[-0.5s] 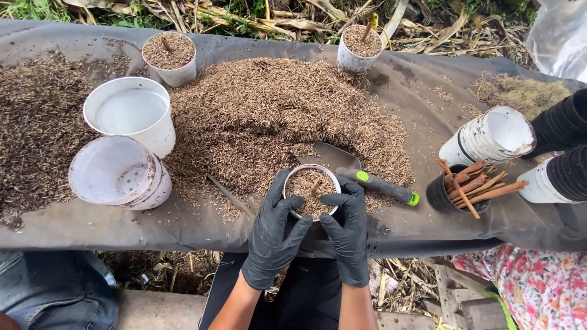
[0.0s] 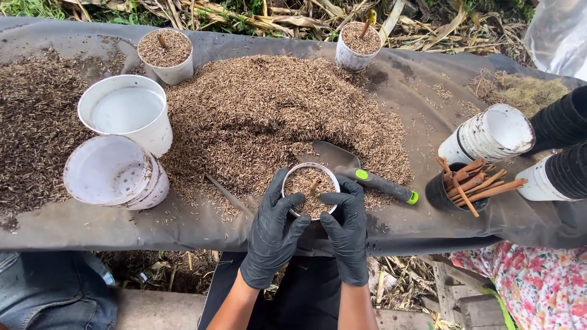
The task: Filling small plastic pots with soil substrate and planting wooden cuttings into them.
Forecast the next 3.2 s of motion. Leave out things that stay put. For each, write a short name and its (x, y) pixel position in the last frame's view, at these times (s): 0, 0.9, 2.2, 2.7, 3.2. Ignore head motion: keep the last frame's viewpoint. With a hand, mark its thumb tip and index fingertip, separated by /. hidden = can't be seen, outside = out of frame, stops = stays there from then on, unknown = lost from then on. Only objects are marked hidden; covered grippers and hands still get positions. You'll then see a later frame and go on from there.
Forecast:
left hand: (307, 215)/(302, 196) (307, 215)/(290, 180) (308, 214)/(305, 204) (309, 215)/(305, 200) (307, 216)/(304, 194)

